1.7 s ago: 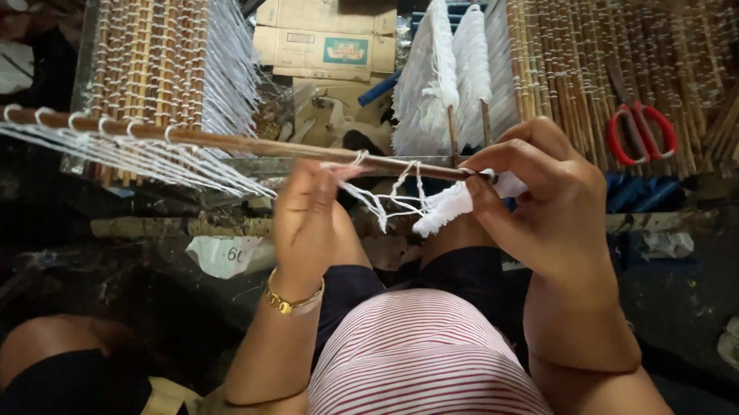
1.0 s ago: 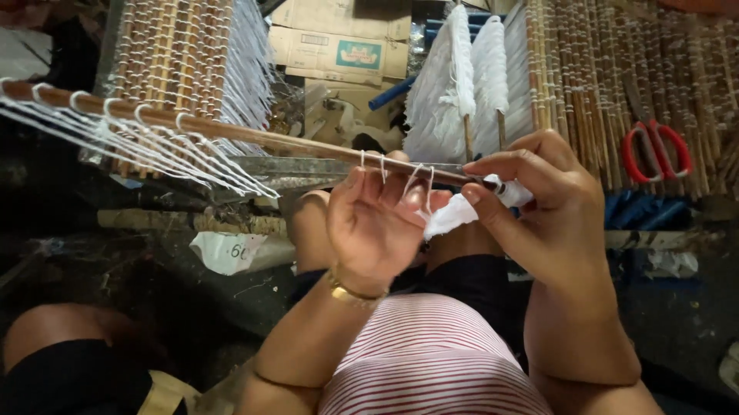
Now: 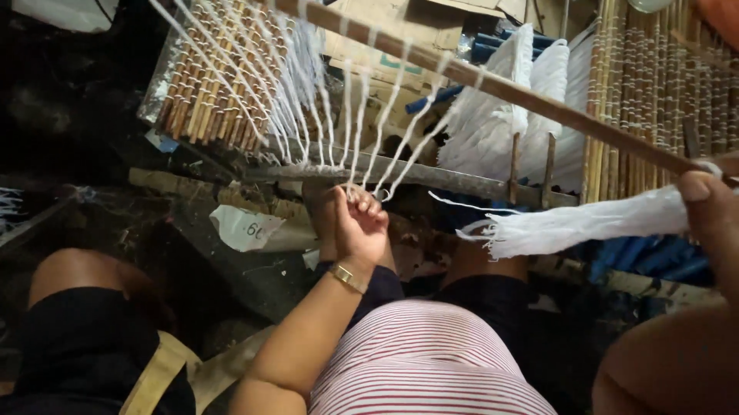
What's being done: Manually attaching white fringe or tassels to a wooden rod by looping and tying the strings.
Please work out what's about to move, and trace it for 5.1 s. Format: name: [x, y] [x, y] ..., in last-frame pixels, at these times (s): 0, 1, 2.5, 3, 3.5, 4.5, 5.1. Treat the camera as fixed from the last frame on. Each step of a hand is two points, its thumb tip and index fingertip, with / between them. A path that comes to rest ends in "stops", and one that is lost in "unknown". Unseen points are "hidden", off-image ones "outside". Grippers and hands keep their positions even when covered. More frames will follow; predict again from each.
dark wooden rod with white strings: [322, 105] [369, 103] [360, 103] [352, 100] [345, 96] [407, 8] [354, 74]
bundle of white strings: [545, 216] [562, 206] [555, 201] [546, 199] [536, 203] [614, 170] [592, 197]
left hand: [345, 191]/[357, 209] [511, 199]/[519, 195] [525, 221]/[512, 203] [476, 183]/[479, 177] [450, 167]/[456, 174] [361, 183]/[376, 206] [529, 161]/[550, 142]

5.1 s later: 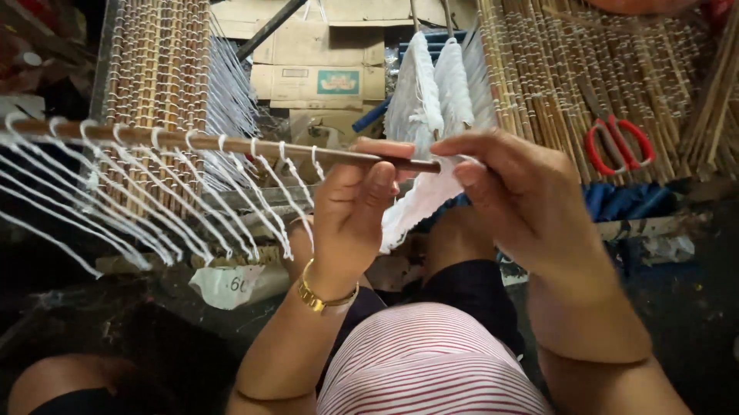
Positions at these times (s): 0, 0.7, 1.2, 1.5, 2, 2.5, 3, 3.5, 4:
dark wooden rod with white strings: [208, 142] [220, 159] [221, 171] [224, 166] [284, 191] [293, 204] [291, 182] [242, 141] [231, 134]
bundle of white strings: [425, 194] [430, 209] [416, 214] [427, 208] [448, 204] [533, 146] [608, 93] stops
left hand: [392, 171]/[406, 150] [411, 203]/[414, 196] [365, 202]/[372, 193] [411, 211]/[414, 202] [361, 194]/[376, 199] [314, 207]/[319, 201] [382, 187]/[403, 199] [437, 195]/[435, 173] [423, 202]/[400, 189]
right hand: [462, 169]/[438, 153] [454, 185]/[435, 180] [435, 193]/[431, 185] [442, 191]/[436, 175] [490, 191]/[481, 183] [639, 92]/[640, 90] [502, 164]/[502, 161] [453, 173]/[443, 161] [451, 169]/[439, 157]

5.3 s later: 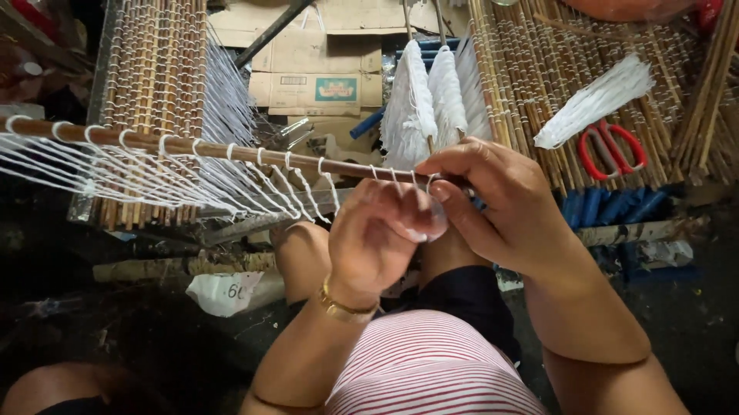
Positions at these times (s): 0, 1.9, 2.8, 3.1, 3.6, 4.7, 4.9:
dark wooden rod with white strings: [219, 151] [146, 44] [217, 92] [202, 97] hidden hidden hidden
bundle of white strings: [596, 100] [596, 100] [596, 100] [596, 100] [596, 100] [346, 306] [323, 296]
bunch of bare wooden sticks: [708, 98] [708, 98] [708, 98] [708, 98] [708, 98] outside outside
left hand: [375, 190]/[389, 217] [108, 77]/[124, 63] [203, 198]/[207, 202] [197, 196]/[206, 207] [214, 185]/[193, 173] [361, 287]/[356, 251] [322, 277]/[327, 242]
right hand: [440, 185]/[424, 168] [685, 127]/[675, 152] [479, 246]/[478, 233] [478, 249]/[473, 239] [546, 167]/[556, 147] [667, 106]/[716, 83] [687, 132]/[718, 106]

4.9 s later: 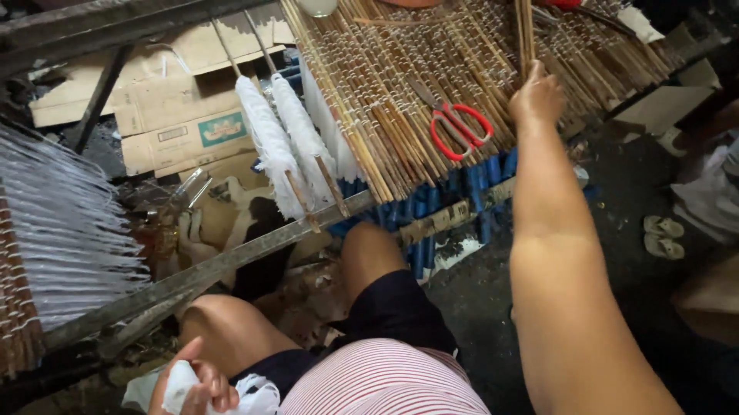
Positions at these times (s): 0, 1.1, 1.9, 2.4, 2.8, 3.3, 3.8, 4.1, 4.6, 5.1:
bundle of white strings: [214, 392] [240, 375] [171, 312] [253, 283] [252, 263] [277, 266] [295, 268] [121, 330] [302, 340] [310, 250]
light wooden rod: hidden [497, 27] [449, 226] [342, 323] [334, 339] [348, 290] [341, 308] [168, 316] [331, 217] [299, 295]
bunch of bare wooden sticks: [525, 32] [465, 61] [375, 117] stops
left hand: [199, 377]/[197, 333] [202, 340]/[233, 313] [64, 328]/[50, 309] [183, 298]/[171, 275] [181, 312]/[176, 284] [220, 315]/[174, 289] [217, 304]/[206, 310] outside [248, 329]/[275, 358] [145, 336]/[182, 334]
right hand: [520, 93]/[535, 63] [499, 86]/[503, 68] [447, 228]/[444, 226] [305, 323]/[323, 309] [292, 329]/[306, 322] [333, 273]/[334, 270] [294, 295]/[303, 284] [404, 225]/[401, 222] [283, 333]/[234, 310] [257, 325]/[257, 311]

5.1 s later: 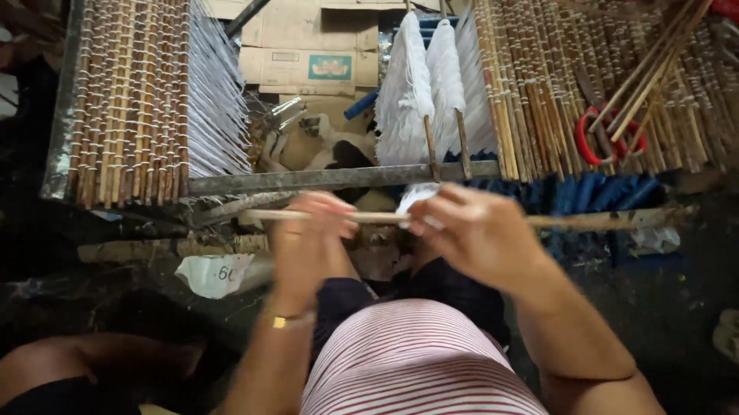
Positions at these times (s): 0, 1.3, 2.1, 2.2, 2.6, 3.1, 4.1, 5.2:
bundle of white strings: [418, 198] [417, 224] [423, 222] [416, 215] [420, 208] [420, 209] [405, 211] [523, 158]
light wooden rod: [462, 219] [334, 175] [316, 189] [323, 182] [328, 181] [331, 185] [344, 169] [476, 79]
left hand: [324, 202]/[341, 215] [347, 192]/[359, 188] [419, 207]/[417, 208] [391, 195]/[396, 194] [409, 209]/[410, 204] [415, 215]/[409, 206] [327, 185]/[342, 210] [246, 200]/[275, 220]
right hand: [411, 232]/[411, 220] [438, 198]/[444, 191] [434, 202]/[430, 193] [433, 202]/[445, 192] [439, 185]/[430, 187] [432, 191]/[429, 189] [429, 188]/[444, 175] [617, 112]/[608, 137]

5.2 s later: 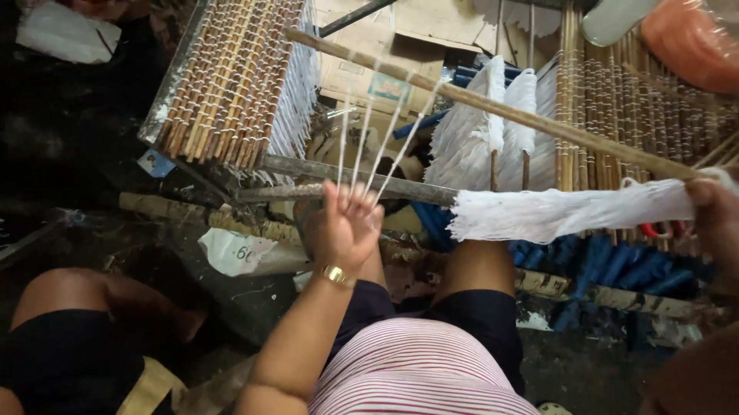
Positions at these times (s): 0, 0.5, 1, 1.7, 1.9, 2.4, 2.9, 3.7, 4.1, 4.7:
bundle of white strings: [583, 211] [495, 251] [488, 230] [493, 229] [506, 226] [508, 230] [498, 239] [530, 222] [504, 229] [512, 228]
light wooden rod: [554, 128] [451, 207] [381, 185] [370, 189] [376, 184] [375, 176] [380, 176] [382, 174] stops
left hand: [323, 184]/[345, 209] [480, 224]/[486, 240] [482, 238]/[477, 216] [510, 243]/[482, 223] [487, 228]/[488, 219] [479, 232]/[484, 224] [463, 231]/[445, 215] [484, 234]/[495, 219] [495, 240]/[481, 222] [483, 232]/[486, 223]
right hand: [692, 190]/[677, 211] [530, 236]/[518, 212] [527, 213]/[510, 199] [532, 213]/[504, 205] [540, 210]/[513, 202] [526, 215]/[517, 198] [521, 215]/[519, 206] [494, 231]/[516, 204] [531, 210]/[517, 203] [540, 205]/[523, 199]

